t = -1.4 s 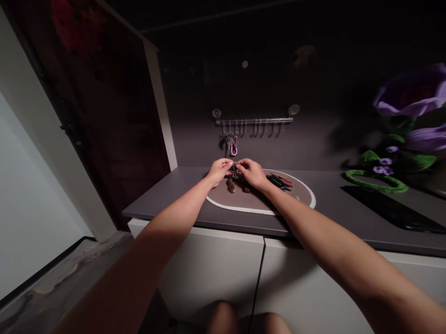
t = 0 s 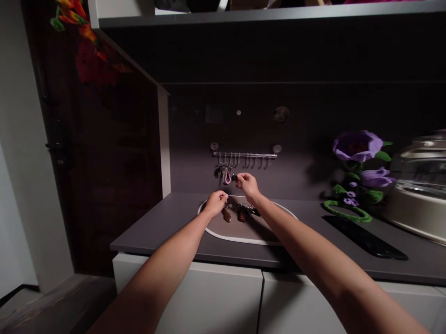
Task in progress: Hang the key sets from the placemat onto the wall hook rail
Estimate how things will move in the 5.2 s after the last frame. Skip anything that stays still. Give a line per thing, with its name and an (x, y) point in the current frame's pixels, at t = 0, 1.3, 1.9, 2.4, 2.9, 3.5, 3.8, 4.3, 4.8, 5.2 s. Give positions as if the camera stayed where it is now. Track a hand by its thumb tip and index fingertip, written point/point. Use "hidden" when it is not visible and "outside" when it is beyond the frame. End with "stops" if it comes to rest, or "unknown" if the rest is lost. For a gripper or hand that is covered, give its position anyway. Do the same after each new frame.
left hand: (227, 196)/(228, 199) (227, 197)/(229, 200) (227, 199)/(229, 201) (230, 202)/(230, 203) (229, 205)/(229, 205) (229, 200)/(229, 201) (231, 197)/(230, 196) stops
right hand: (237, 175)/(237, 176) (236, 166)/(236, 167) (236, 173)/(238, 174) (238, 198)/(235, 196) (237, 202)/(234, 202) (237, 201)/(235, 202) (237, 200)/(234, 200) (234, 196)/(232, 194) (233, 194)/(233, 194) (235, 192)/(235, 193)

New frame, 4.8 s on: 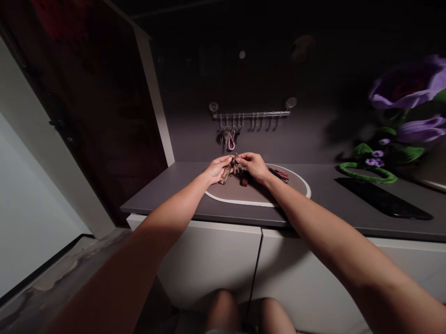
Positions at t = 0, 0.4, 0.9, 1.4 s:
key set with bronze oval fob: (227, 173) (228, 173) (234, 169) (241, 147)
left hand: (232, 159)/(235, 156) (235, 160)/(238, 157) (237, 158)/(240, 160) (234, 161)/(237, 166)
right hand: (236, 160)/(236, 159) (238, 157)/(239, 158) (244, 151)/(246, 153) (249, 130)/(249, 131)

